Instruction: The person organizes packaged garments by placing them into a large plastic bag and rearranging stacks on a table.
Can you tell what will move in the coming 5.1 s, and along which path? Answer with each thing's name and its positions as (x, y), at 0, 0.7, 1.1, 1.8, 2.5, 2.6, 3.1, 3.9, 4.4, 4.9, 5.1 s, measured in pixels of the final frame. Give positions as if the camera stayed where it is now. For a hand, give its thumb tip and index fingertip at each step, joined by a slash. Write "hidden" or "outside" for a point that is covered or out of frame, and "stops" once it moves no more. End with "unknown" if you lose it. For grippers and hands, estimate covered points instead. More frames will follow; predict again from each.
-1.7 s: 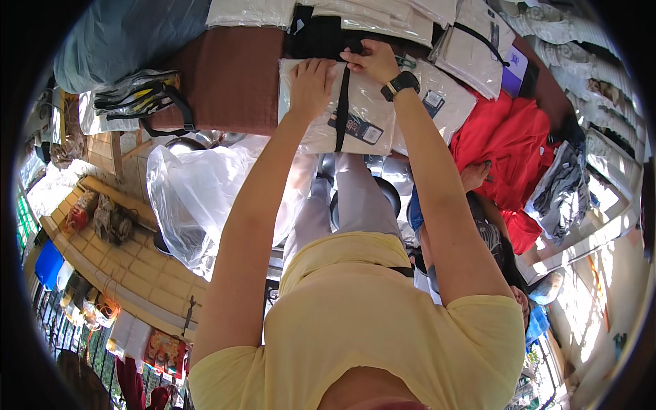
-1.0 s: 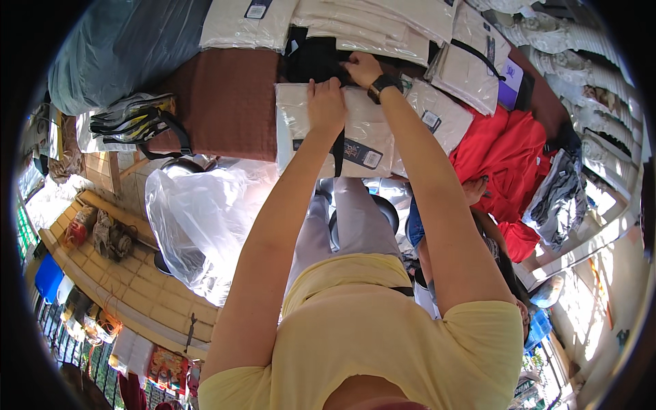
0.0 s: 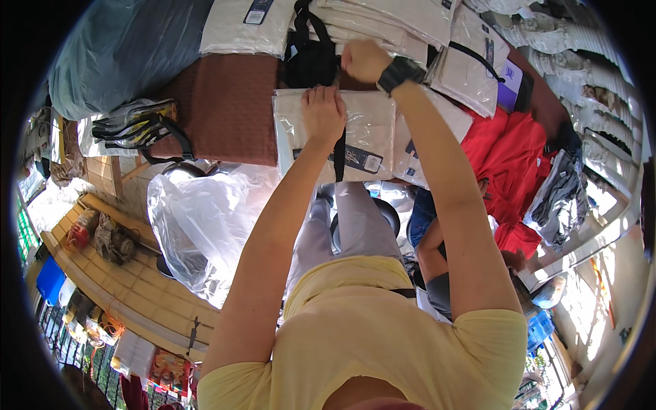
roll of black fabric tape: (311, 65) (304, 60) (313, 61) (222, 79) stops
black fabric tie strap: (340, 149) (345, 150) (348, 148) (349, 150) (341, 147) (339, 146) (339, 146) (337, 146) (334, 140) (332, 140) (331, 135)
left hand: (336, 94)/(335, 88) (344, 97)/(338, 90) (348, 96)/(340, 90) (348, 95)/(340, 91) (338, 90)/(339, 85) (336, 91)/(339, 87) (339, 91)/(344, 87) (338, 92)/(344, 85) (324, 89)/(331, 74) (324, 83)/(328, 69) (328, 82)/(335, 68)
right hand: (345, 63)/(348, 62) (304, 68)/(320, 52) (314, 57)/(329, 41) (304, 78)/(311, 77) (332, 51)/(335, 54) (324, 46)/(326, 48) (349, 71)/(359, 52) (363, 95)/(360, 85) (326, 80)/(330, 76) (322, 84)/(324, 78) (339, 74)/(341, 69)

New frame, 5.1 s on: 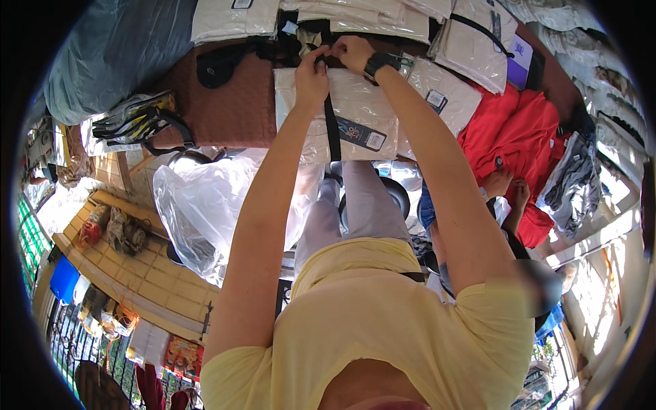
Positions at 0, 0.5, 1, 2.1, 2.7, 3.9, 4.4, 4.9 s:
black fabric tie strap: (330, 115) (348, 118) (344, 117) (339, 116) (337, 106) stops
left hand: (323, 62)/(328, 47) (326, 69)/(328, 67) (314, 61)/(325, 56) (342, 62)/(334, 69) (343, 56)/(332, 55) (341, 61)/(338, 58) (302, 61)/(295, 56) (303, 43)/(302, 41)
right hand: (335, 53)/(337, 48) (350, 86)/(356, 88) (342, 82)/(344, 77) (348, 52)/(356, 44) (337, 67)/(339, 45) (366, 51)/(372, 52) (389, 65)/(395, 64) (383, 39)/(375, 48)

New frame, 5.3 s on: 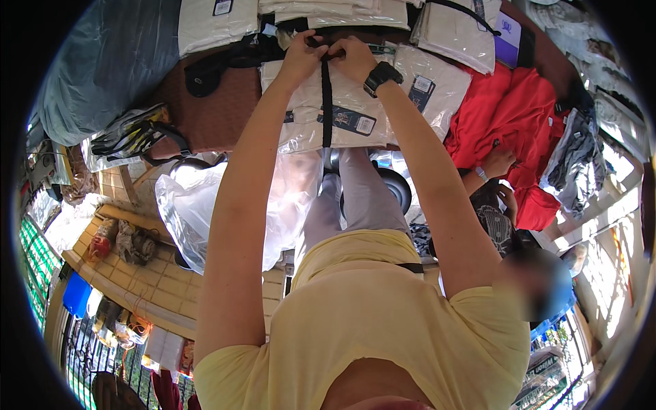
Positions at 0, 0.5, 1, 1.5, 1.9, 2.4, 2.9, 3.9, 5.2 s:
left hand: (318, 42)/(320, 36) (315, 43)/(327, 41) (305, 52)/(318, 50) (315, 25)/(327, 16) (326, 58)/(316, 48) (329, 47)/(324, 46) (331, 47)/(321, 50) (322, 52)/(325, 47) (324, 50)/(316, 52)
right hand: (330, 58)/(333, 51) (332, 56)/(344, 49) (337, 53)/(347, 44) (317, 60)/(325, 54) (316, 54)/(327, 52) (346, 34)/(351, 30) (328, 57)/(332, 37) (334, 54)/(333, 48) (334, 54)/(335, 50)

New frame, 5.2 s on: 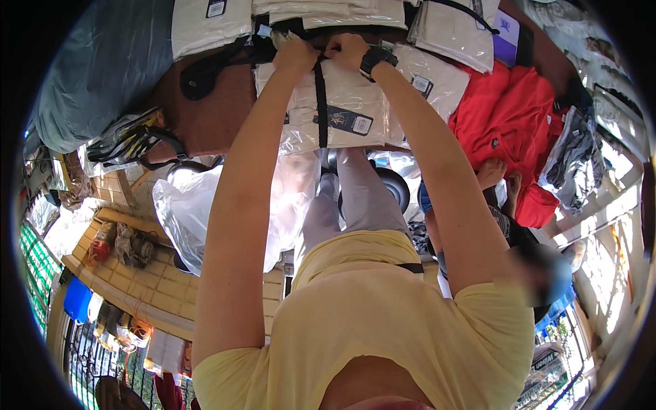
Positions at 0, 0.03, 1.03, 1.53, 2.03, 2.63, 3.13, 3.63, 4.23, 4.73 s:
left hand: (317, 50)/(310, 52) (317, 50)/(310, 52) (325, 56)/(319, 50) (324, 59)/(318, 57) (323, 61)/(317, 56) (314, 55)/(327, 41) (308, 57)/(302, 55) (264, 39)/(260, 45) (323, 73)/(311, 73) (304, 62)/(316, 57)
right hand: (328, 54)/(329, 50) (328, 54)/(329, 50) (330, 54)/(328, 51) (341, 50)/(340, 44) (370, 43)/(368, 37) (371, 45)/(372, 29) (320, 53)/(327, 53) (324, 55)/(331, 53) (312, 51)/(319, 44) (326, 57)/(323, 52)

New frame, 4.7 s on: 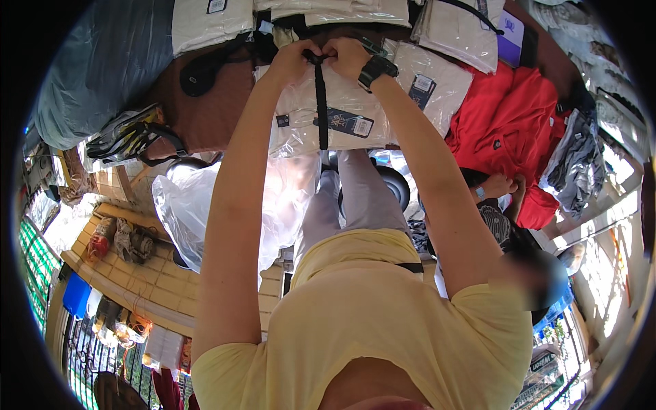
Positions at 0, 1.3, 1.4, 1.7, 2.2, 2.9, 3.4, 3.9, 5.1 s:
left hand: (306, 59)/(318, 54) (319, 90)/(315, 95) (317, 93)/(314, 100) (317, 104)/(314, 110) (310, 68)/(302, 69) (296, 55)/(300, 57) (319, 54)/(318, 44) (313, 48)/(305, 44) (328, 50)/(324, 49)
right hand: (328, 54)/(326, 49) (333, 40)/(334, 32) (332, 39)/(333, 30) (332, 37)/(332, 29) (326, 30)/(333, 33) (332, 50)/(338, 50) (333, 58)/(330, 55) (330, 58)/(330, 57) (325, 41)/(330, 30)

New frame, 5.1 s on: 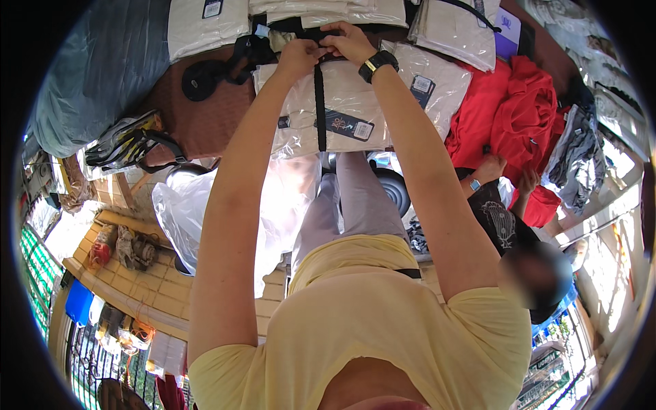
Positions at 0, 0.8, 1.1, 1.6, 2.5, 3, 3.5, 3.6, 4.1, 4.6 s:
small green thread snips: hidden hidden hidden hidden hidden hidden (347, 43) (347, 44) (327, 33) (317, 45)
left hand: (322, 53)/(318, 52) (312, 55)/(315, 49) (313, 55)/(317, 48) (308, 66)/(320, 53) (312, 59)/(313, 56) (307, 69)/(307, 66) (316, 51)/(318, 41) (314, 53)/(318, 40) (314, 54)/(316, 35) (317, 54)/(316, 34)
right hand: (318, 44)/(323, 33) (322, 55)/(323, 50) (323, 52)/(323, 46) (325, 53)/(320, 49) (324, 52)/(322, 47) (332, 44)/(331, 39) (353, 43)/(358, 34) (349, 43)/(355, 33) (330, 36)/(327, 29) (317, 43)/(327, 51)

